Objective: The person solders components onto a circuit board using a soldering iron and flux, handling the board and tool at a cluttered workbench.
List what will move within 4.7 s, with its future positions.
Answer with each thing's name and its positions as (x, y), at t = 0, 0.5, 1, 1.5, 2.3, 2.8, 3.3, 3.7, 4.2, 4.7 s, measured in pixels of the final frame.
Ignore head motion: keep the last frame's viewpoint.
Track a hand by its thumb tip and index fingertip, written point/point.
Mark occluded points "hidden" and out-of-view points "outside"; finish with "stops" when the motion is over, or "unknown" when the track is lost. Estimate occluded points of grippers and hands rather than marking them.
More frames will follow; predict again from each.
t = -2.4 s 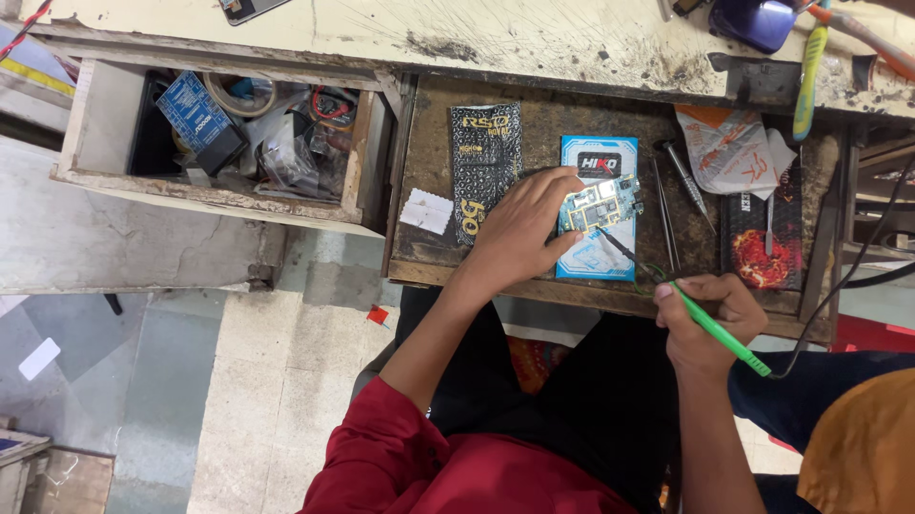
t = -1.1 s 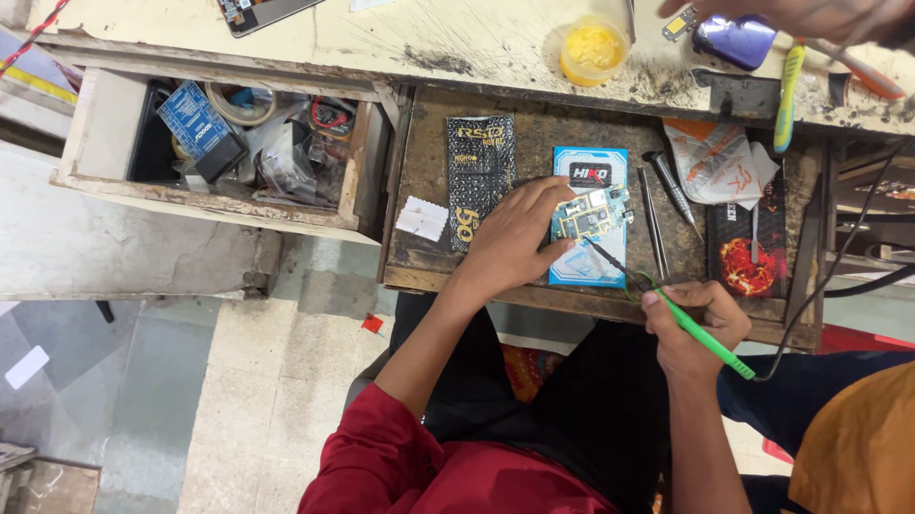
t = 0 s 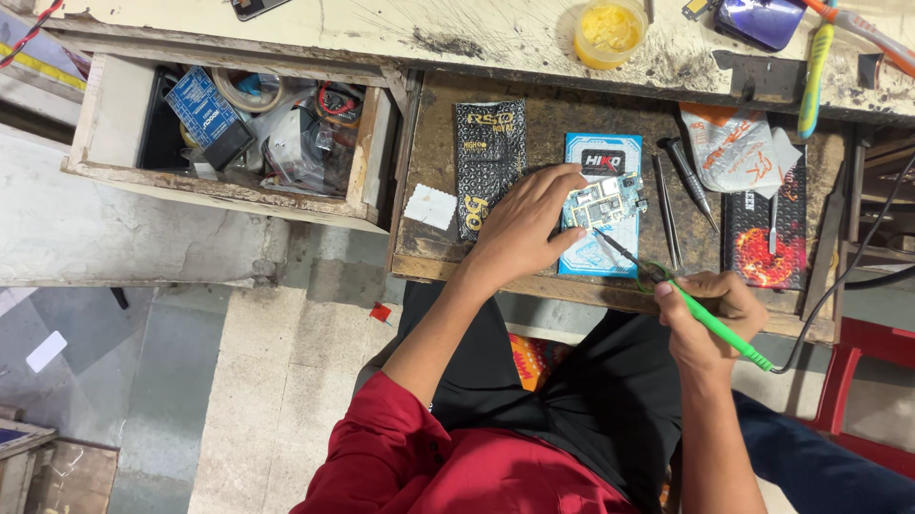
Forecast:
green-handled soldering iron: (685, 298) (685, 299) (689, 299) (686, 299) (691, 300) (753, 291) (765, 74) (740, 57) (792, 158) (712, 281)
right hand: (668, 284)/(685, 295) (669, 284)/(685, 293) (673, 283)/(689, 292) (669, 284)/(685, 294) (672, 283)/(690, 294) (735, 263)/(759, 280) (738, 55)/(752, 77) (708, 42)/(725, 57) (767, 143)/(783, 184) (696, 262)/(713, 275)

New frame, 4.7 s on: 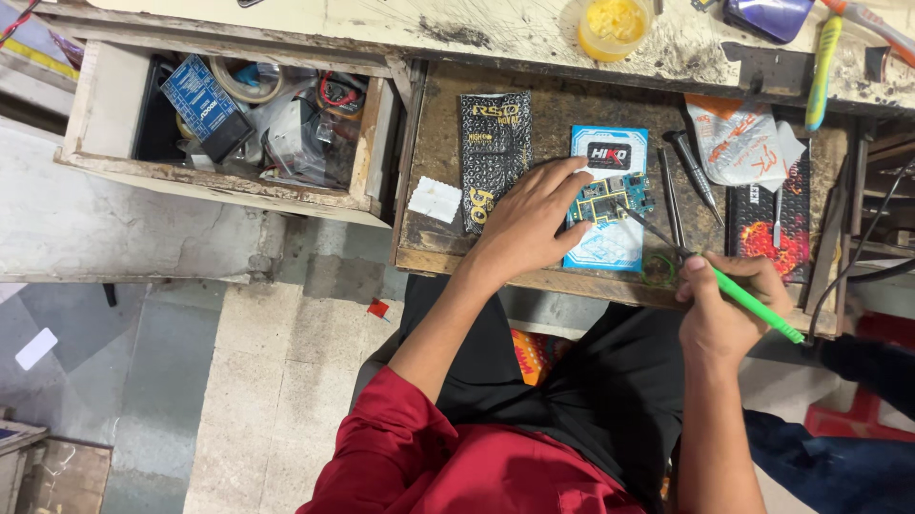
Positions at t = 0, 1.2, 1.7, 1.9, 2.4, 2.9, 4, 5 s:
right hand: (698, 257)/(715, 270) (684, 259)/(703, 261) (678, 266)/(701, 258) (676, 266)/(696, 259) (685, 260)/(702, 258) (693, 256)/(707, 261) (694, 252)/(706, 256) (694, 251)/(705, 253)

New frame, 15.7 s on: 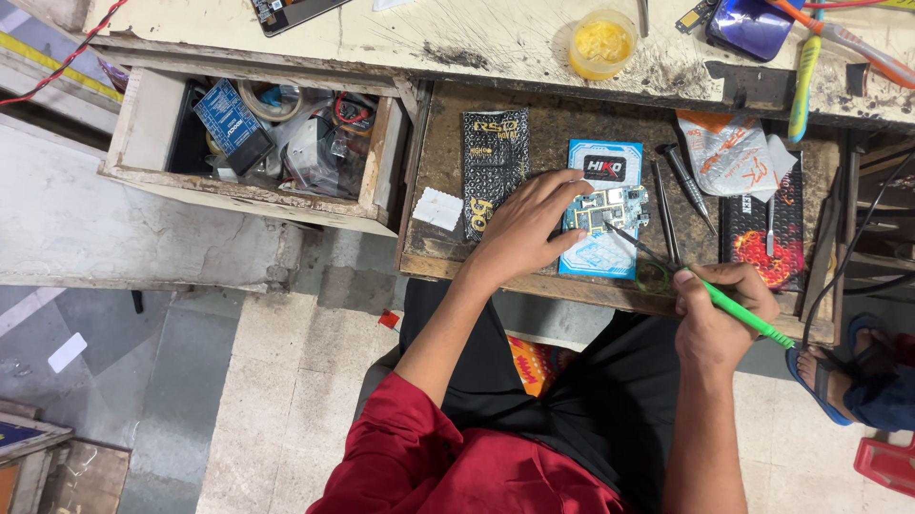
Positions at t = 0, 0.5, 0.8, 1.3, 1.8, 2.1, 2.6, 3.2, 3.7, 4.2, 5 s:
green-handled soldering iron: (701, 284) (698, 288) (700, 286) (705, 289) (721, 290) (718, 285) (724, 289) (737, 290) (703, 284) (688, 284) (688, 283)
small round tub of yellow flux: (602, 44) (602, 44) (602, 44) (602, 44) (602, 44) (602, 44) (609, 51) (595, 175) (579, 201) stops
left hand: (583, 235)/(585, 189) (582, 237)/(584, 189) (582, 238)/(583, 190) (583, 241)/(584, 192) (589, 190)/(594, 154) (609, 109)/(579, 11) (627, 92)/outside (591, 210)/(608, 106) (575, 227)/(591, 158) (566, 229)/(596, 165) (563, 228)/(596, 168)
right hand: (685, 271)/(698, 284) (683, 272)/(696, 282) (682, 274)/(697, 282) (687, 274)/(703, 279) (708, 273)/(723, 279) (707, 271)/(723, 277) (710, 276)/(723, 283) (732, 277)/(747, 289) (682, 267)/(698, 274) (664, 266)/(678, 274) (664, 266)/(678, 274)

